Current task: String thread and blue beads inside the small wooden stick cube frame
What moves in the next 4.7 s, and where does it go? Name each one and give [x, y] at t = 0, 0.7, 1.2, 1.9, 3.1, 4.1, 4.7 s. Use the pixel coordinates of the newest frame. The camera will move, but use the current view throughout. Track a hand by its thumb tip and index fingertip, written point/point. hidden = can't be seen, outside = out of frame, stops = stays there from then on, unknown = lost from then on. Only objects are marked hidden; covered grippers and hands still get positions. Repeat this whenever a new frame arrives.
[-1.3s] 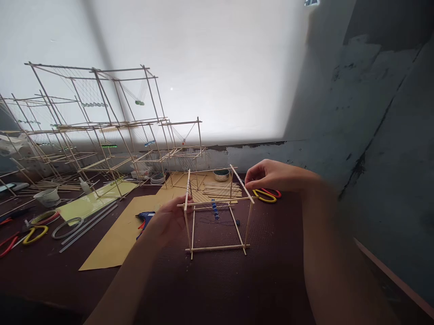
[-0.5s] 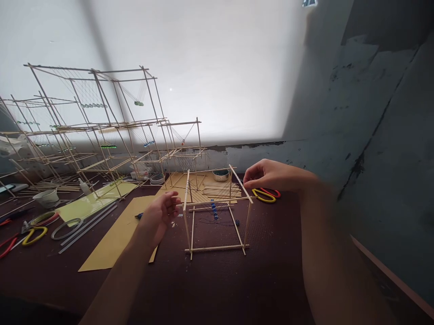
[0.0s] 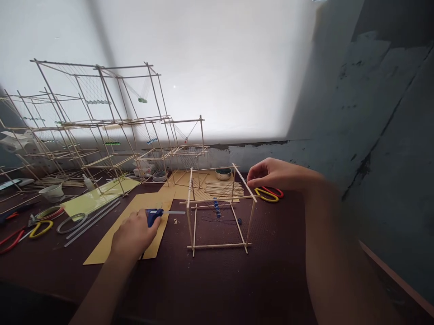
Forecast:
blue hot glue gun: [153, 216] [132, 200] [198, 142] [241, 149] [213, 144] [295, 182] [336, 231]
left hand: [159, 215]/[149, 220] [140, 208]/[138, 215] [208, 166]/[212, 165] [238, 172]/[238, 172] [227, 157]/[230, 159] [212, 159]/[214, 154] [214, 155]/[212, 148]
right hand: [248, 185]/[251, 189] [248, 185]/[251, 189] [248, 185]/[251, 189] [235, 178]/[234, 180] [221, 153]/[229, 164] [274, 209]/[266, 205] [330, 216]/[287, 219]

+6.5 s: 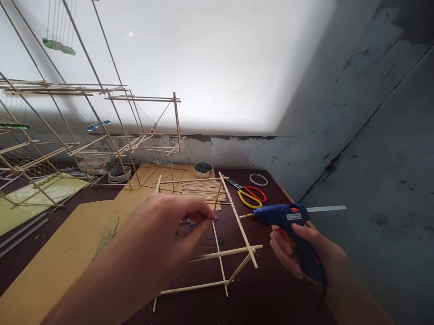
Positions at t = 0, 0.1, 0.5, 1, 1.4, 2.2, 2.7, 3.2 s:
blue hot glue gun: [292, 224] [295, 222] [291, 225] [292, 224] [292, 224] [292, 224] [304, 215] hidden
left hand: [216, 219]/[215, 226] [211, 219]/[214, 227] [213, 223]/[219, 229] [214, 222]/[219, 228] [213, 223]/[219, 230] [214, 222]/[219, 228] [212, 223]/[219, 229] [204, 228]/[210, 224]
right hand: [290, 220]/[286, 244] [296, 220]/[285, 238] [292, 218]/[279, 237] [290, 220]/[283, 237] [290, 219]/[295, 253] [290, 221]/[295, 252] [291, 215]/[287, 231] outside

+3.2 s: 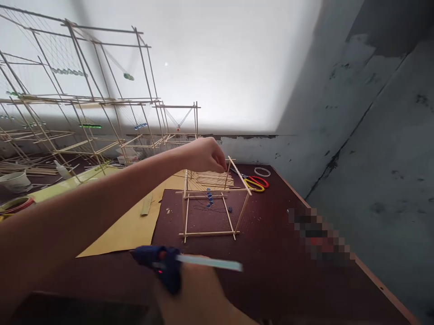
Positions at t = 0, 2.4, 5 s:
blue hot glue gun: [161, 262] [162, 191] [162, 191]
left hand: [223, 170]/[226, 172] [221, 163]/[220, 164] [215, 146]/[214, 146]
right hand: [155, 286]/[156, 285] [308, 195]/[306, 206] [340, 244]/[336, 255]

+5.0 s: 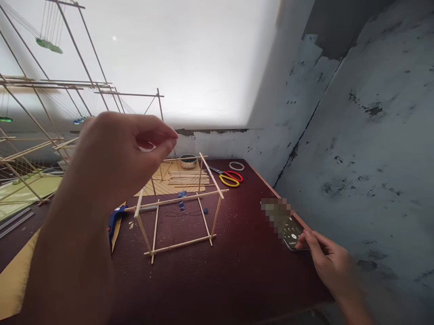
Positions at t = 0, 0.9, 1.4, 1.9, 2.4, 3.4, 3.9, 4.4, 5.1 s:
thin thread: hidden hidden hidden [200, 165] [201, 165] [202, 168] [206, 171] [205, 173] [209, 175]
left hand: [172, 140]/[172, 141] [194, 173]/[197, 178] [200, 168]/[204, 173] [199, 165]/[204, 172] [201, 166]/[205, 163] [202, 167]/[203, 162] [199, 168]/[197, 166] [193, 247]/[194, 218] [199, 224]/[190, 203]
right hand: [306, 231]/[302, 241] [297, 203]/[289, 208] [220, 166]/[219, 169] [201, 164]/[204, 171] [202, 164]/[203, 167] [203, 168]/[203, 172] [208, 169]/[209, 172] [210, 167]/[211, 172] [214, 168]/[215, 173]

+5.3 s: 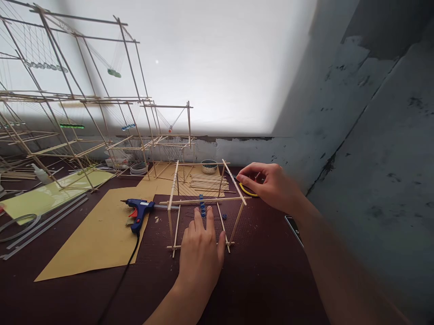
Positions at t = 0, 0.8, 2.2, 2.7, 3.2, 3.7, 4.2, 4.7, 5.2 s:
right hand: [239, 175]/[238, 180] [240, 176]/[240, 181] [240, 185]/[240, 188] [237, 188]/[236, 190] stops

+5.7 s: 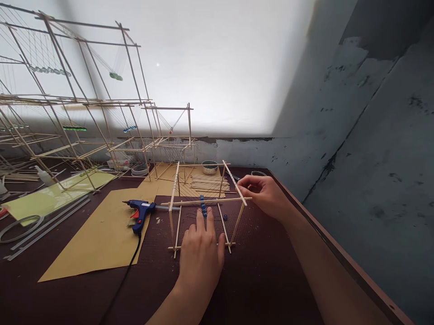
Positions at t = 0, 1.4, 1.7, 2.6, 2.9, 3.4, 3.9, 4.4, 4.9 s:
left hand: [218, 232]/[211, 208] [219, 232]/[210, 206] [219, 233]/[211, 207] [219, 232]/[210, 207] [218, 232]/[210, 206] [218, 236]/[212, 209] [218, 245]/[214, 218] [226, 257]/[221, 233] [228, 254]/[224, 222]
right hand: [236, 188]/[236, 192] [237, 190]/[236, 192] [236, 190]/[237, 191] [232, 190]/[234, 192] [231, 190]/[231, 191] [235, 202]/[232, 205] [225, 212]/[223, 214] stops

